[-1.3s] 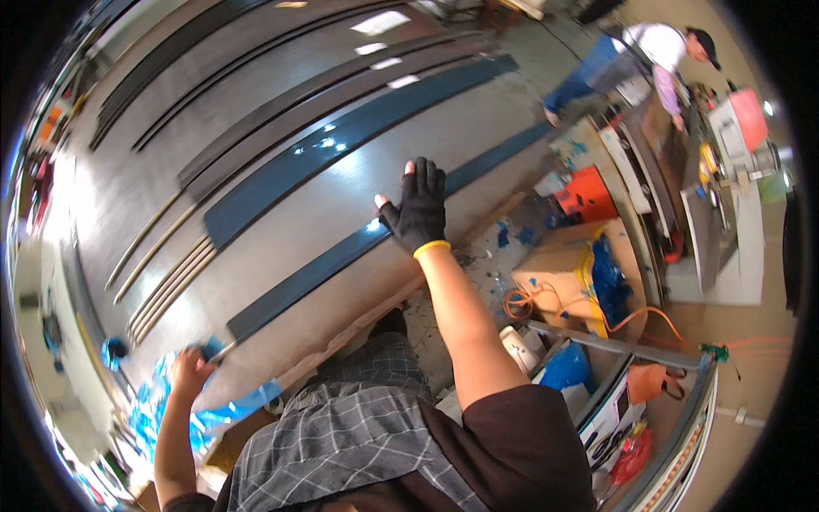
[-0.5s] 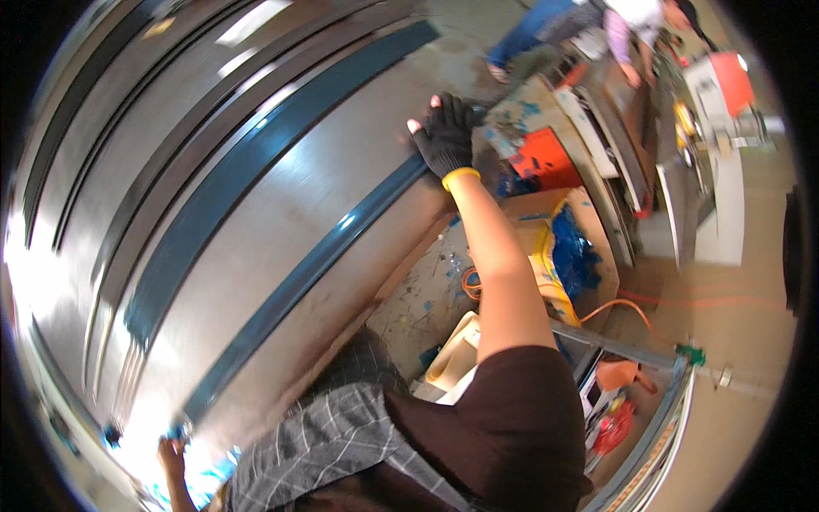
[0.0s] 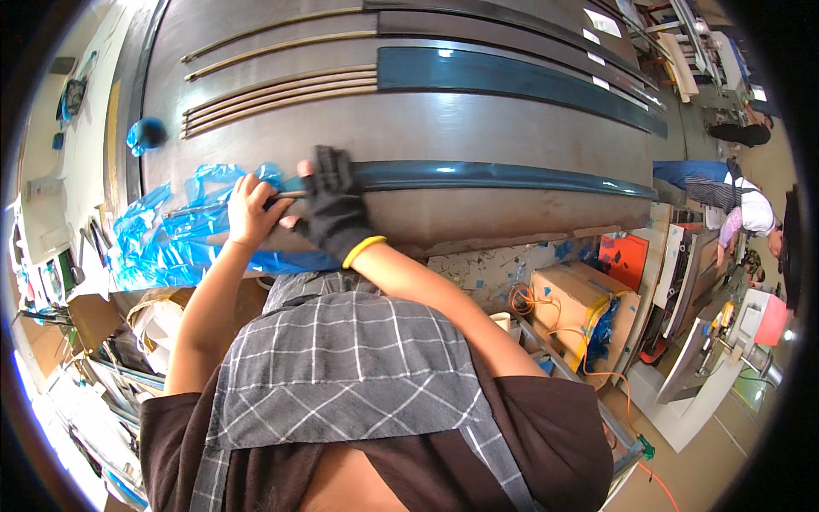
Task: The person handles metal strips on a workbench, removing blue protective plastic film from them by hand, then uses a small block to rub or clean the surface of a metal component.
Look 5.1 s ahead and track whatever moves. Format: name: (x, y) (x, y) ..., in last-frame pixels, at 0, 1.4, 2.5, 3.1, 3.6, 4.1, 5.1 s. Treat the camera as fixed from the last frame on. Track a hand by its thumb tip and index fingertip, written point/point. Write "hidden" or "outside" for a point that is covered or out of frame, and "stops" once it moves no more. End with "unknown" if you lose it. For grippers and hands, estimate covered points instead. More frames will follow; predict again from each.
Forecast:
long dark strip with rod: (409, 175) (373, 202) (470, 208) (463, 151) stops
long dark strip with rod: (422, 86) (422, 86) (422, 86) (422, 86) (422, 86) (436, 91) (423, 144)
blue protective film strip: (473, 175) (491, 176) hidden (381, 252) (280, 205) hidden hidden
left hand: (285, 201)/(269, 198) (295, 196)/(279, 192) (317, 178)/(301, 170) (235, 233)/(227, 198) (173, 186)/(167, 179) (195, 129)/(196, 131) (177, 186)/(178, 187)
right hand: (288, 223)/(310, 162) (371, 172)/(385, 167) (662, 359)/(663, 346) (196, 236)/(202, 237) (316, 165)/(322, 158) (242, 253)/(248, 248) (350, 217)/(346, 212)

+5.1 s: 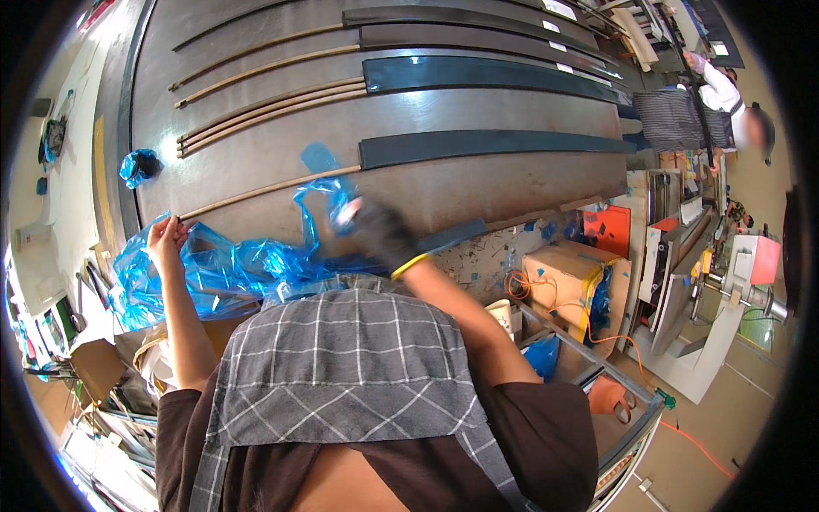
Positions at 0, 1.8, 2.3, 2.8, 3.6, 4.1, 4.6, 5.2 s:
long dark strip with rod: (409, 148) (493, 151) (472, 116) (469, 127) (472, 152) (461, 152) (395, 148) (439, 144)
blue protective film strip: (493, 141) (525, 139) (525, 139) (525, 139) (525, 139) (525, 139) (525, 139) (499, 141)
left hand: (172, 214)/(173, 215) (249, 202)/(247, 196) (316, 149)/(302, 141) (251, 172)/(242, 163) (197, 205)/(196, 198) (217, 198)/(199, 206) (279, 189)/(268, 185) (286, 188)/(272, 184)
right hand: (355, 224)/(350, 220) (623, 136)/(633, 136) (470, 130)/(504, 96) (516, 113)/(555, 102) (591, 124)/(610, 112) (601, 123)/(616, 116) (295, 209)/(309, 146) (366, 158)/(378, 153)

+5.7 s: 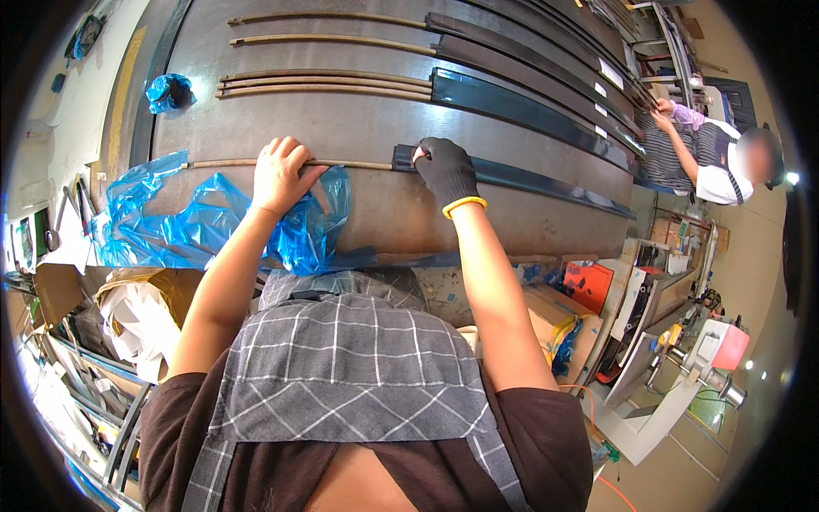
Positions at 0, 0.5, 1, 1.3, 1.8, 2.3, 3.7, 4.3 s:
long dark strip with rod: (479, 170) (476, 169) (439, 159) (450, 159) (500, 151) stops
long dark strip with rod: (467, 105) (467, 105) (467, 105) (467, 105) (467, 105) (467, 105) (437, 191) (407, 184)
blue protective film strip: (518, 179) (518, 178) (465, 149) (686, 299) (507, 246) (376, 217) hidden hidden
left hand: (320, 168)/(307, 160) (321, 169)/(308, 163) (312, 168)/(300, 162) (269, 162)/(260, 154) (416, 181)/(423, 179) (158, 149)/(159, 138) (171, 185)/(170, 184) (332, 194)/(324, 188)
right hand: (407, 162)/(422, 160) (407, 172)/(413, 165) (481, 134)/(487, 142) (718, 344)/(720, 342) (481, 215)/(468, 224) (418, 205)/(406, 207) (505, 213)/(488, 222) (410, 196)/(450, 167)

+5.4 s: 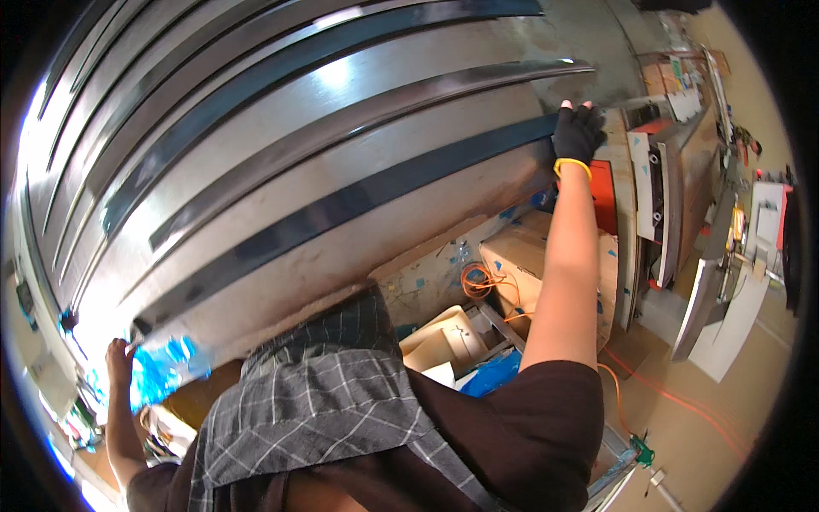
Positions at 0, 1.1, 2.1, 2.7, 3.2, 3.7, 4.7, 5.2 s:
long dark strip with rod: (282, 237) (217, 263) (198, 279) (223, 255) (237, 245) (249, 235) (235, 243) (215, 254)
blue protective film strip: (365, 195) (365, 195) (365, 195) (320, 195) (318, 196) (305, 204) (276, 222) outside
left hand: (132, 350)/(126, 348) (142, 332)/(131, 330) (147, 331)/(138, 331) stops
right hand: (565, 103)/(590, 103) (305, 195)/(356, 153) (293, 228)/(295, 184) (153, 319)/(147, 307) (162, 305)/(166, 294) stops

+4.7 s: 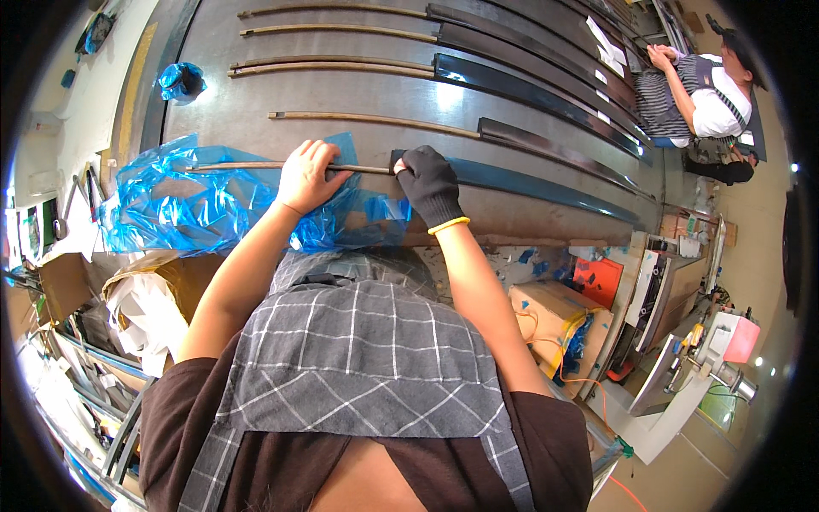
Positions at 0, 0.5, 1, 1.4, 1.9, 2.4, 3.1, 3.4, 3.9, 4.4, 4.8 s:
long dark strip with rod: (461, 173) (454, 168) (514, 163) (527, 170) stops
crumpled blue plastic film bunch: (211, 202) (211, 202) (211, 202) (211, 202) (199, 201) (217, 197) (259, 225) (264, 276) (400, 143) (365, 80) (253, 83)
blue protective film strip: (514, 183) (684, 362) (549, 289) (421, 188) (305, 223) hidden hidden hidden hidden hidden hidden
left hand: (345, 172)/(333, 162) (280, 168)/(277, 159) (385, 161)/(380, 153) (387, 218)/(385, 229) (157, 213)/(130, 202) (262, 217)/(258, 211) (267, 247)/(264, 237) (174, 302)/(253, 226) (355, 115)/(359, 94) (326, 148)/(312, 95) (277, 138)/(274, 130)
right hand: (403, 163)/(411, 162) (710, 362)/(706, 361) (519, 246)/(515, 249) (482, 122)/(478, 125) (400, 245)/(416, 194) (267, 222)/(255, 202) (275, 239)/(260, 220) (283, 287)/(255, 240) (453, 201)/(437, 183) (431, 105)/(419, 103) (291, 128)/(266, 119)

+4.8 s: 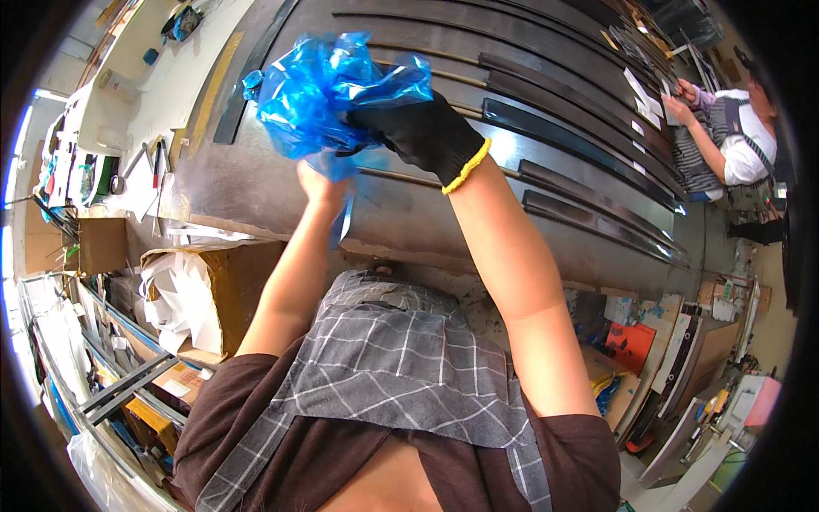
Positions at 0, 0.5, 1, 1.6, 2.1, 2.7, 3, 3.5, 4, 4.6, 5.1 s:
crumpled blue plastic film bunch: (320, 100) (329, 126) (337, 153) (323, 170) (331, 179) (359, 211) (462, 243) (515, 290) (598, 401) stops
left hand: (334, 153)/(332, 146) (287, 154)/(286, 147) (281, 142)/(283, 130) (255, 145)/(257, 123) (248, 154)/(251, 137) (441, 240)/(448, 187) (527, 245)/(540, 279) (597, 377)/(604, 363) (386, 156)/(381, 151) (493, 135)/(490, 102) (469, 135)/(455, 104)
right hand: (348, 128)/(330, 117) (355, 122)/(349, 119) (381, 159)/(383, 154) (381, 165)/(384, 165) (403, 171)/(403, 166) (408, 242)/(431, 188) (556, 302)/(572, 286) (603, 367)/(630, 362) (574, 351)/(582, 349) (508, 127)/(545, 110) (627, 186)/(650, 179)

